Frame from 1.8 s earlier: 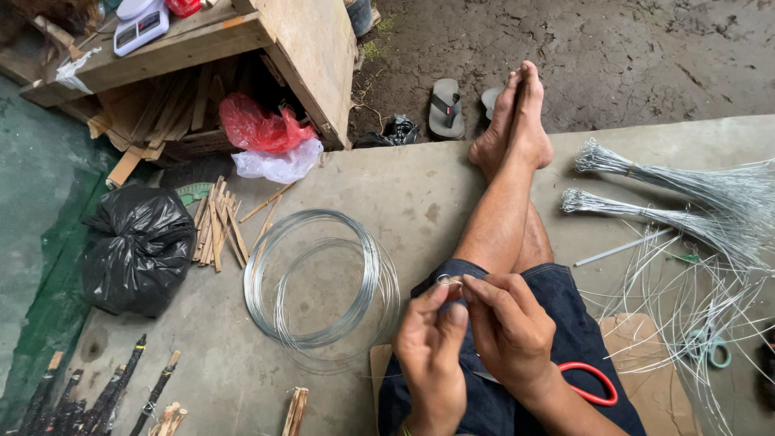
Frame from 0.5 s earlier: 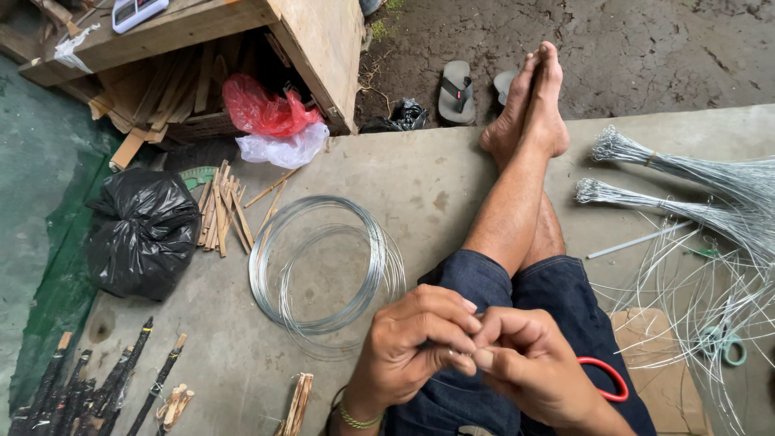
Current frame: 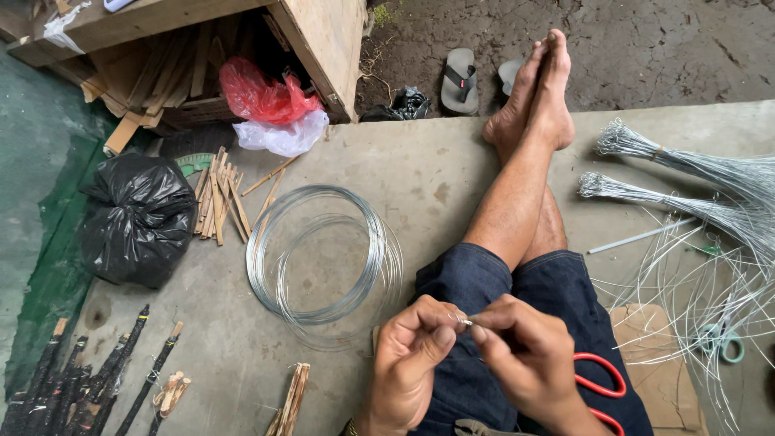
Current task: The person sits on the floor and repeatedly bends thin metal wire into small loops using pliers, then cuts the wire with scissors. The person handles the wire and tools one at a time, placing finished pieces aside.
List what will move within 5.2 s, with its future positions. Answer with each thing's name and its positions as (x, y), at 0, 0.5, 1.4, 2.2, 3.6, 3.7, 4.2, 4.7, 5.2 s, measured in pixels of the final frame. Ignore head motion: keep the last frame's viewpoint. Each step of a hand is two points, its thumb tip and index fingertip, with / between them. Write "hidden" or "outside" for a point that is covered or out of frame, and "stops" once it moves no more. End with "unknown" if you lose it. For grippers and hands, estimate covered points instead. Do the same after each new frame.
silver slip-joint pliers: (475, 428) (475, 428) (475, 428) (475, 428) (515, 396) (512, 384) (456, 366) (466, 376) (471, 372)
doubled wire piece with loop: (464, 321) (453, 330) (443, 334) (434, 318) (469, 263) (486, 282) (486, 285) (493, 292) (492, 292)
left hand: (449, 333)/(448, 335) (463, 336)/(448, 335) (449, 339)/(436, 351) (431, 315)/(433, 314) (423, 343)/(429, 352) (424, 350)/(433, 359) (440, 368)/(443, 381) (443, 381)/(446, 393) (431, 369)/(460, 399)
right hand: (480, 330)/(479, 328) (462, 339)/(462, 345) (458, 350)/(463, 346) (449, 327)/(446, 323) (532, 425)/(519, 394) (516, 405)/(514, 377) (463, 373)/(452, 347) (470, 378)/(462, 360) (462, 380)/(464, 357)

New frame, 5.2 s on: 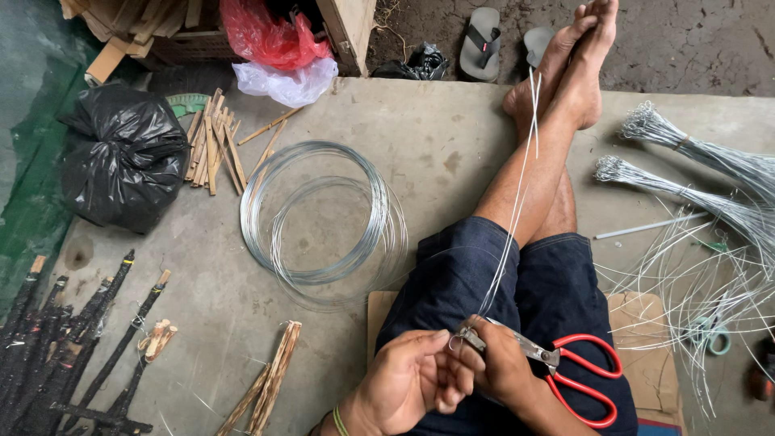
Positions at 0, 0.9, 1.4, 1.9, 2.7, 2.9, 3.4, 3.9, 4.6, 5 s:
silver slip-joint pliers: (472, 340) (491, 368) (492, 372) (490, 371) (483, 365) (480, 366) (479, 367) (487, 368) (489, 380) (492, 384)
doubled wire piece with loop: (501, 264) (533, 326) (538, 329) (527, 322) (510, 295) (505, 286) (501, 281) (533, 293) (546, 306) (557, 313)
left hand: (437, 335)/(464, 367) (468, 377)/(474, 399) (474, 382)/(472, 407) (478, 380)/(478, 403) (474, 370)/(461, 383) (472, 368)/(456, 374) (465, 363)/(449, 374) (463, 364)/(466, 380) (472, 379)/(474, 399) (477, 391)/(478, 409)
right hand: (459, 347)/(465, 326) (468, 335)/(477, 324) (467, 351)/(477, 345) (466, 366)/(475, 348) (471, 379)/(476, 375) (468, 376)/(477, 378) (472, 382)/(477, 378) (476, 370)/(474, 355) (467, 372)/(477, 344) (475, 362)/(485, 349)

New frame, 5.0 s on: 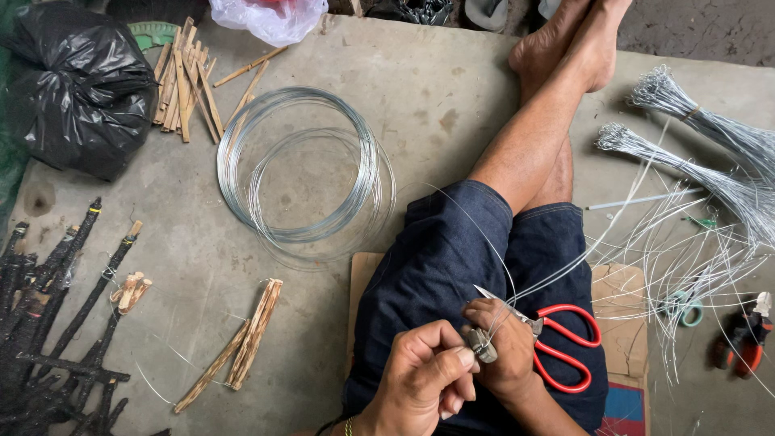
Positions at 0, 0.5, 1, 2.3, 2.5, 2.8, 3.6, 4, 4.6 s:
silver slip-joint pliers: (481, 345) (468, 337) (465, 332) (488, 377) stops
doubled wire piece with loop: (551, 276) (504, 257) (497, 258) (467, 307) (462, 297) (489, 250) (532, 247) (526, 234) (533, 236)
left hand: (464, 351)/(464, 369) (457, 337)/(451, 351) (451, 330)/(445, 346) (460, 318)/(455, 320) (463, 266)/(455, 270) (502, 255)/(487, 218) (522, 264)/(533, 271) (503, 255)/(516, 236) (492, 268)/(508, 246)
right hand: (461, 322)/(473, 310) (446, 341)/(454, 332) (448, 336)/(453, 335) (474, 310)/(472, 302) (459, 302)/(452, 283) (464, 289)/(465, 263) (552, 235)/(543, 230) (555, 218)/(548, 216) (579, 220)/(572, 219)

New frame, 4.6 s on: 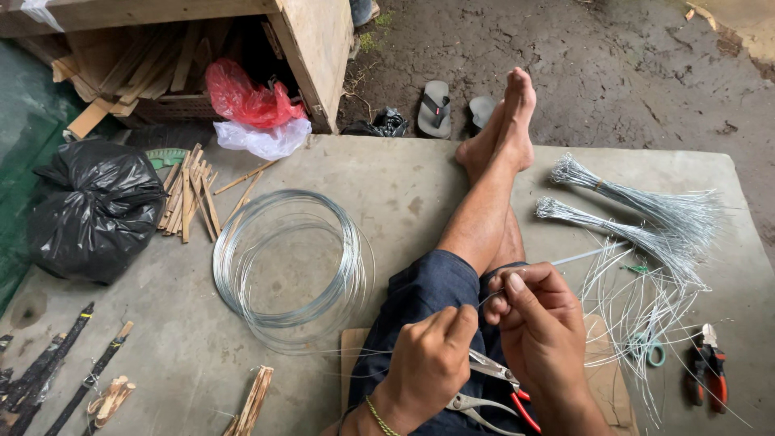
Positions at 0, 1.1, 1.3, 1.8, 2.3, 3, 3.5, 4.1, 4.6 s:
red-handled scissors: (510, 381) (510, 381) (510, 381) (510, 381) (510, 381) (510, 381) (510, 381) (510, 381) (531, 372)
doubled wire piece with loop: (488, 298) (497, 319) (501, 329) (526, 325) (562, 292) (584, 253) (612, 205) (630, 194) (531, 179)
left hand: (462, 330)/(470, 308) (480, 332)/(479, 333) (485, 339)/(485, 342) (490, 349)/(485, 356) (479, 335)/(478, 340) (461, 315)/(460, 321) (468, 302)/(471, 311) (484, 272)/(499, 271) (479, 233)/(483, 228)
right hand: (518, 281)/(513, 281) (529, 299)/(523, 295) (544, 295)/(539, 295) (590, 279)/(579, 284) (674, 235)/(663, 249) (709, 175)/(703, 190) (764, 114)/(747, 143) (711, 103)/(697, 102) (560, 396)/(547, 361)

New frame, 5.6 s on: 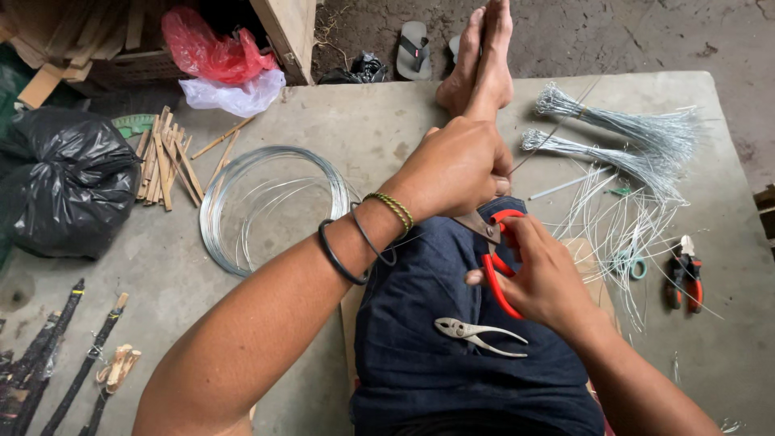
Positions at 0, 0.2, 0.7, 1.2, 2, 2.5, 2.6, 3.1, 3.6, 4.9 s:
red-handled scissors: (492, 242) (492, 239) (492, 235) (489, 250) (502, 286) (502, 286) (502, 286) (502, 286) (502, 290) hidden
doubled wire piece with loop: (551, 131) (567, 118) (567, 110) (552, 129) hidden hidden hidden hidden hidden hidden
thin loose wire coil: (291, 220) (291, 220) (291, 220) (291, 220) (291, 220) (291, 220) (291, 220) (279, 232) (269, 223) (276, 233)
left hand: (498, 191)/(506, 179) (505, 189)/(507, 185) (505, 185)/(508, 185) (491, 194)/(511, 154) (570, 360)/(579, 345) (342, 258)/(339, 257) (340, 246)/(335, 244) (359, 239)/(351, 233) (250, 215)/(249, 211) (480, 324)/(489, 312)
right hand: (467, 280)/(500, 224) (463, 274)/(497, 220) (462, 270)/(498, 215) (488, 263)/(505, 244) (567, 225)/(571, 197) (445, 75)/(456, 41) (438, 74)/(449, 39) (424, 76)/(438, 37) (504, 305)/(514, 273) (442, 66)/(457, 33)

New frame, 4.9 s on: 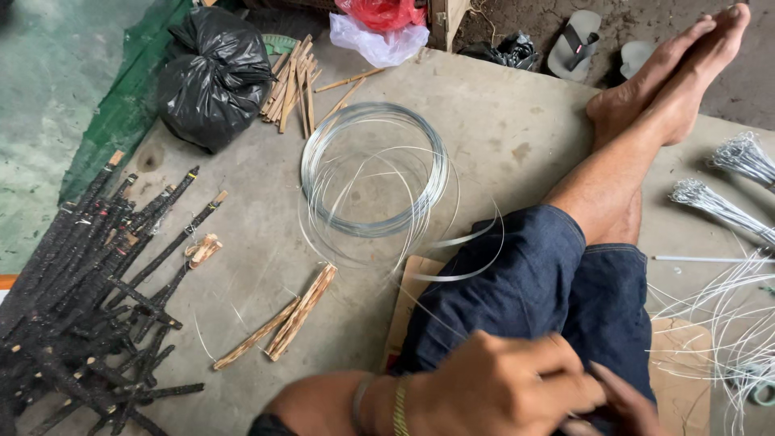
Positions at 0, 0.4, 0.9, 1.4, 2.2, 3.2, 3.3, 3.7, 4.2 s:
thin loose wire coil: (406, 220) (393, 220) (410, 217) (426, 202) (448, 205) (477, 287) (451, 280) (297, 177) (386, 187)
left hand: (569, 398)/(587, 392) (573, 416)/(591, 387) (338, 227)/(344, 218) (376, 252)/(387, 246) (394, 256)/(409, 255) (377, 285)/(388, 292) (358, 266)/(368, 276) (217, 114)/(164, 106) (523, 297)/(524, 267)
right hand: (645, 75)/(689, 39) (589, 225)/(601, 198) (526, 393)/(504, 380) (472, 338)/(454, 319) (484, 334)/(472, 320) (615, 185)/(597, 162) (678, 178)/(665, 162) outside (682, 371)/(652, 362)

